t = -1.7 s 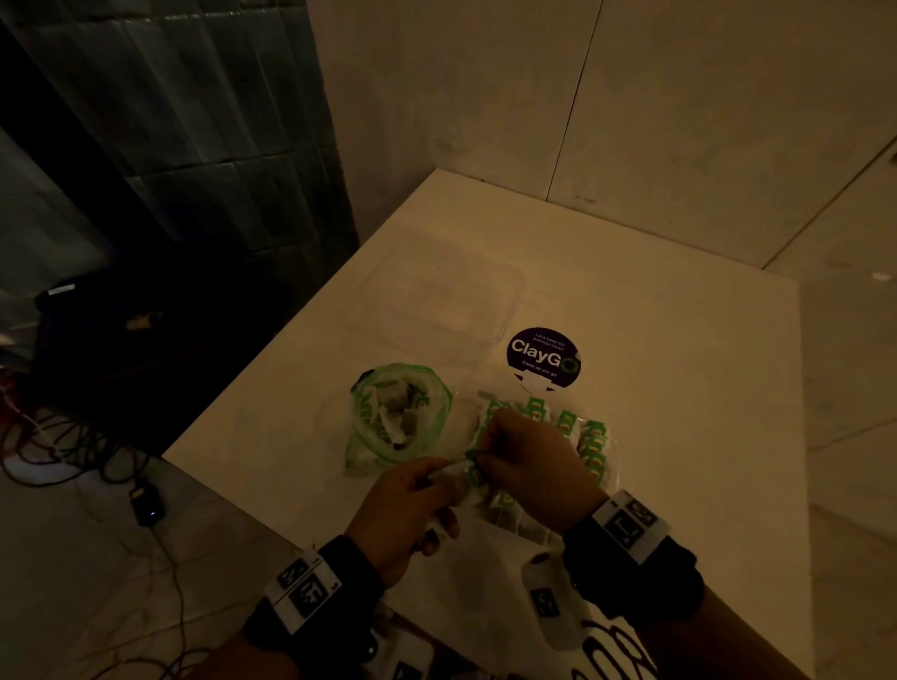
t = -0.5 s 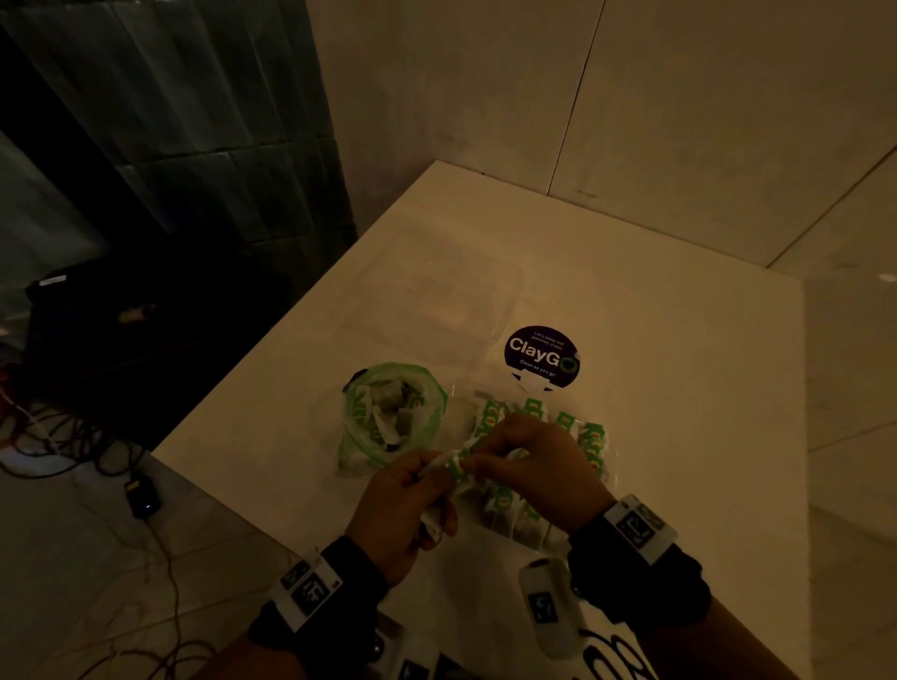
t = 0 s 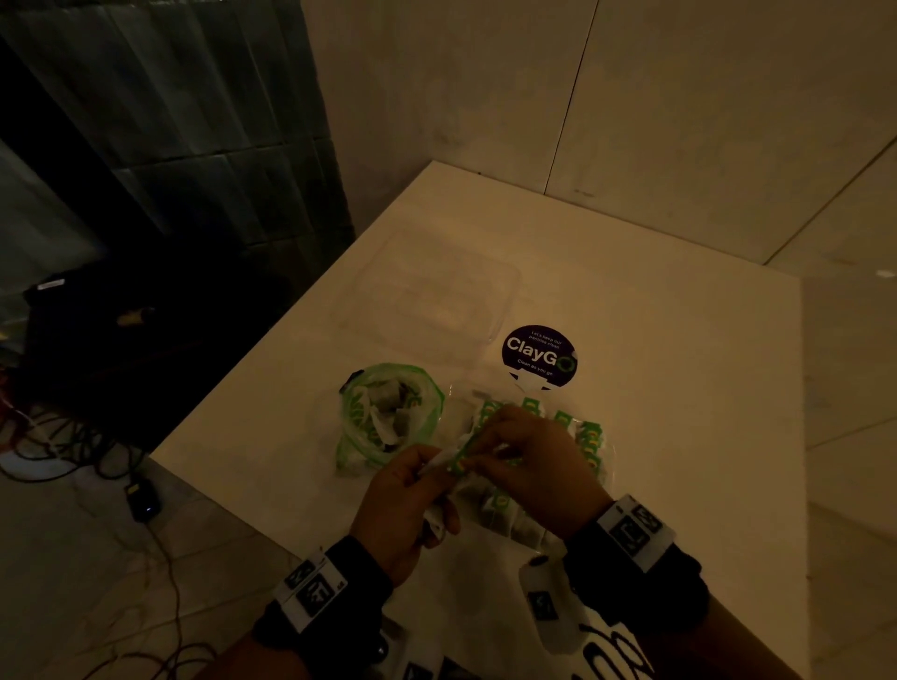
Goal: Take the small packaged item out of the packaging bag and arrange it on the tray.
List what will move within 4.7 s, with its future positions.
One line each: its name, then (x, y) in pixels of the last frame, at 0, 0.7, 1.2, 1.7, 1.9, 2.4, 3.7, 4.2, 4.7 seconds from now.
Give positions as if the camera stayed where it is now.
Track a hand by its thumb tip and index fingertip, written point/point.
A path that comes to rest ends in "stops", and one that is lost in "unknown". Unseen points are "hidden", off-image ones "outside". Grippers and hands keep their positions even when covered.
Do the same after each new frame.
green plastic packaging bag: (390, 412) (390, 412) (390, 412) (390, 412) (390, 412) (390, 412) (390, 412) (390, 413) (374, 391)
tea bag with green tag: (454, 460) (472, 473) (473, 472) hidden hidden hidden hidden hidden hidden
tea bag with green tag: (433, 524) hidden hidden (434, 483) (438, 458) (448, 458) (463, 406) (457, 395) (450, 382)
left hand: (457, 462)/(456, 470) (432, 522)/(430, 505) (417, 517)/(424, 507) (434, 476)/(459, 441) (423, 448)/(453, 434) (444, 431)/(452, 440) (444, 472)/(442, 488) (366, 411)/(373, 382) (347, 408)/(356, 367)
right hand: (465, 459)/(468, 460) (476, 466)/(485, 477) (481, 469)/(478, 462) (442, 489)/(437, 454) (448, 469)/(440, 461) (451, 444)/(461, 446) (478, 387)/(473, 397) (410, 363)/(413, 369) (359, 405)/(361, 405)

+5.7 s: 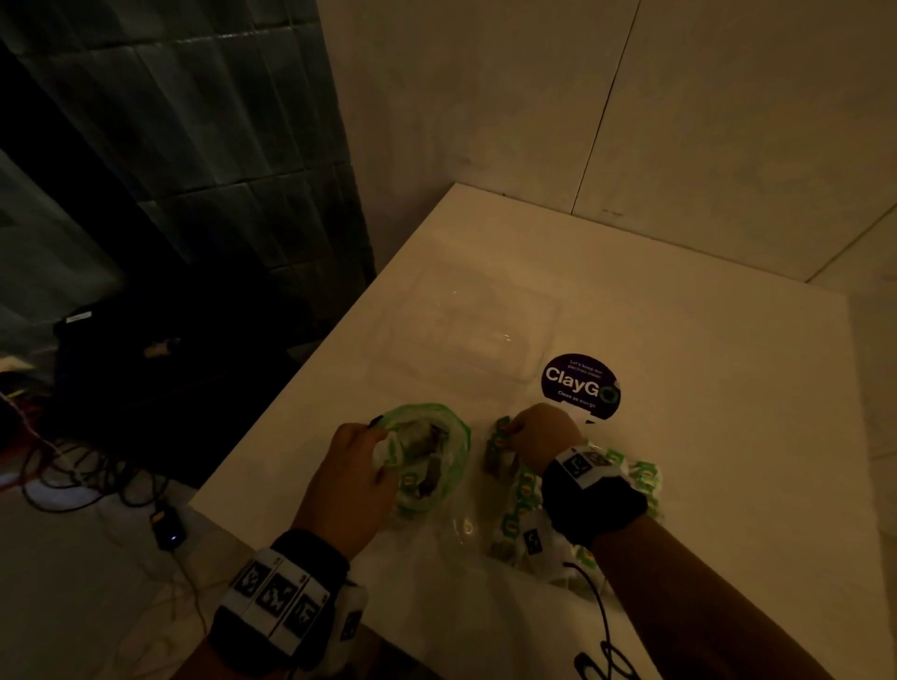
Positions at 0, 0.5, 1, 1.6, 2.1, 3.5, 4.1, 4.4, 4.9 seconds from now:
green plastic packaging bag: (422, 454) (426, 436) (427, 435) (425, 453) (425, 456) (399, 463) (397, 463) (413, 461) (398, 470)
tea bag with green tag: hidden hidden hidden (518, 403) (490, 462) hidden hidden hidden hidden
left hand: (390, 461)/(386, 425) (415, 468)/(416, 422) (405, 471)/(404, 423) (397, 466)/(390, 422) (398, 469)/(388, 423) (353, 467)/(350, 467) (373, 434)/(381, 450) (375, 457)/(382, 422) (365, 475)/(384, 436)
right hand: (512, 436)/(510, 443) (413, 477)/(407, 477) (410, 466)/(411, 460) (521, 405)/(515, 406) (488, 472)/(499, 478) (434, 433)/(438, 450) (417, 449)/(419, 430) (441, 418)/(426, 433) (421, 458)/(414, 446)

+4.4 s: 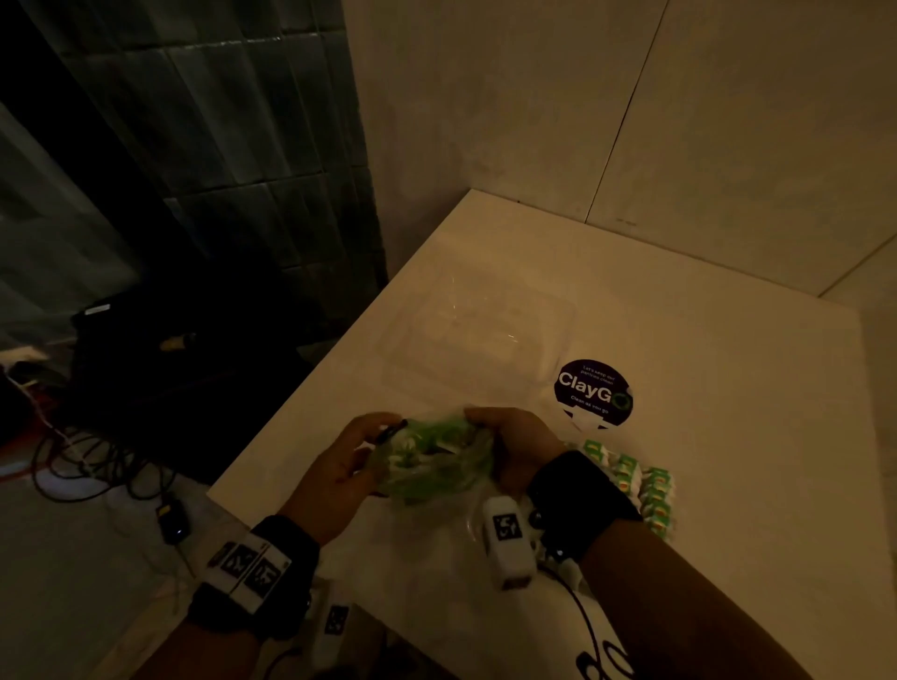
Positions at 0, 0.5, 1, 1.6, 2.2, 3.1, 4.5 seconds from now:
green plastic packaging bag: (432, 458) (416, 467) (419, 466) (430, 471) stops
tea bag with green tag: hidden hidden hidden (549, 431) (516, 473) (505, 468) hidden
left hand: (395, 453)/(403, 419) (383, 471)/(402, 434) (396, 476)/(409, 432) (399, 476)/(407, 434) (397, 479)/(406, 437) (399, 475)/(409, 434) (405, 480)/(409, 438)
right hand: (458, 417)/(443, 432) (437, 456)/(431, 445) (431, 460)/(435, 457) (549, 410)/(546, 424) (522, 472)/(520, 463) (502, 523)/(491, 488) (517, 433)/(520, 431)

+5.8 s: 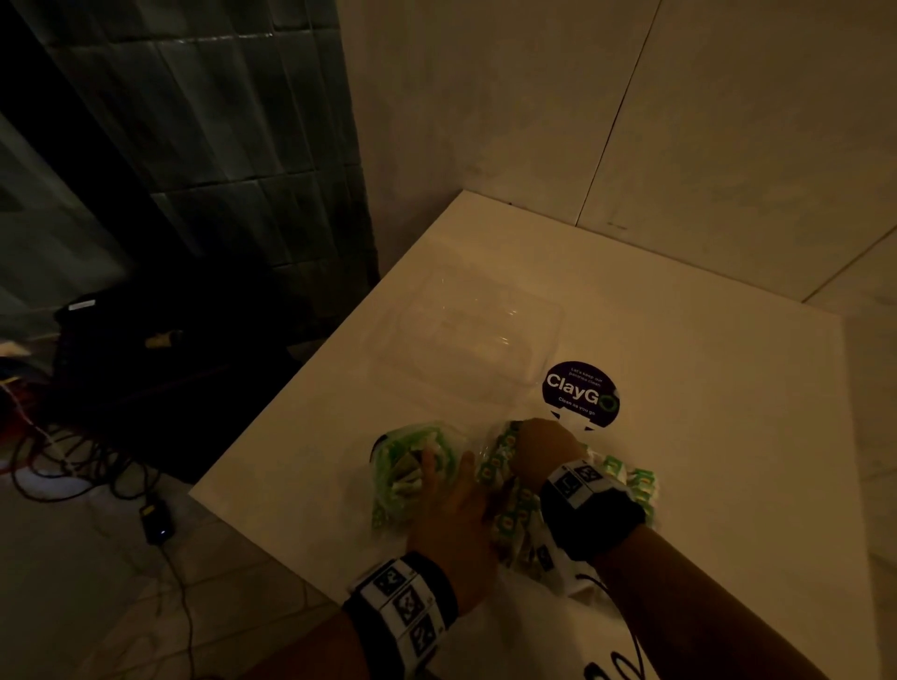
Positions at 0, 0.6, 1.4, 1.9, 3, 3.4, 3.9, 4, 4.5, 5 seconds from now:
green plastic packaging bag: (409, 470) (409, 470) (413, 464) (410, 473) (410, 473) (410, 473) (410, 473) (410, 473) (412, 463) (410, 441)
tea bag with green tag: hidden hidden (421, 448) (486, 438) (511, 463) (488, 481) hidden hidden hidden hidden
tea bag with green tag: hidden hidden hidden (436, 452) (442, 484) hidden hidden hidden hidden hidden
left hand: (515, 539)/(519, 478) (519, 526)/(526, 466) (401, 472)/(403, 434) (426, 451)/(439, 458) (444, 479)/(461, 470) (491, 556)/(490, 556) (490, 544)/(500, 499) (491, 546)/(499, 503) (391, 486)/(394, 466) (395, 453)/(402, 437)
right hand: (519, 449)/(523, 452) (517, 424)/(511, 424) (420, 454)/(439, 464) (485, 430)/(483, 435) (519, 463)/(520, 468) (496, 477)/(496, 496) (506, 468)/(500, 477) (505, 469)/(495, 472) (438, 452)/(452, 467) (425, 449)/(433, 462)

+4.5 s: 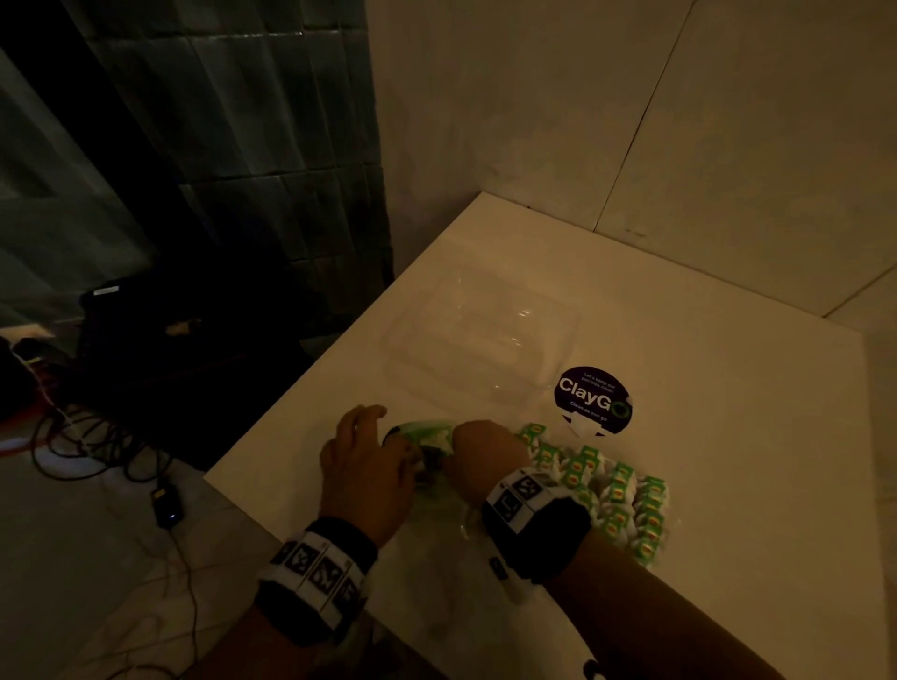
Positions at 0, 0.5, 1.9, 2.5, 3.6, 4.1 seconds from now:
green plastic packaging bag: (426, 457) (424, 436) (427, 450) stops
tea bag with green tag: hidden hidden (502, 462) (496, 502) stops
left hand: (402, 480)/(406, 461) (407, 448)/(414, 433) (490, 468)/(501, 483) (485, 529)/(493, 531) (493, 545)/(490, 534) (434, 493)/(426, 512)
right hand: (449, 449)/(463, 464) (437, 446)/(444, 459) (497, 469)/(506, 435) (500, 500)/(511, 503) (478, 459)/(473, 440) (461, 440)/(452, 448)

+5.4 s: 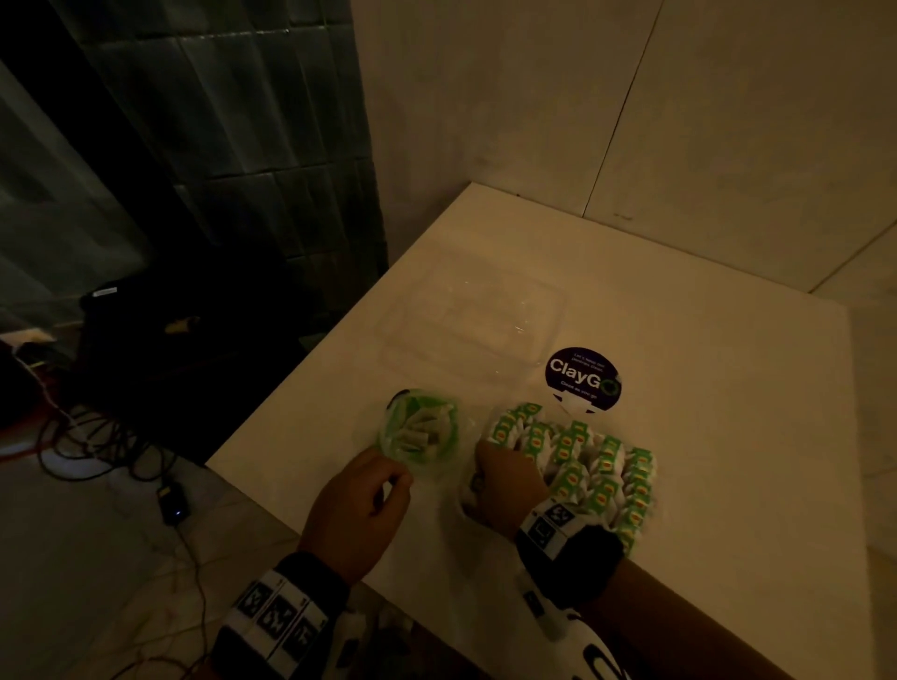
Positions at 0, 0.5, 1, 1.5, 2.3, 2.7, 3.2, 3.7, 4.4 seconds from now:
green plastic packaging bag: (419, 428) (408, 425) (402, 418) (422, 425) stops
tea bag with green tag: hidden hidden hidden (474, 440) (582, 474) (618, 533) (599, 524) (601, 523) (627, 545)
tea bag with green tag: hidden hidden hidden (454, 448) (561, 503) (548, 512) (547, 511) (561, 515) hidden
left hand: (408, 480)/(409, 492) (395, 447)/(401, 421) (397, 439)/(396, 419) (441, 434)/(443, 406) (566, 448)/(586, 474) (553, 499)/(564, 500) (556, 505)/(564, 507) (561, 512)/(564, 505) (594, 582)/(606, 576)
right hand: (466, 499)/(481, 480) (418, 426)/(413, 408) (420, 419)/(431, 428) (486, 432)/(460, 429) (570, 493)/(579, 481) (624, 535)/(637, 540) (604, 544)/(608, 546) (607, 523)/(609, 520) (624, 566)/(621, 562)

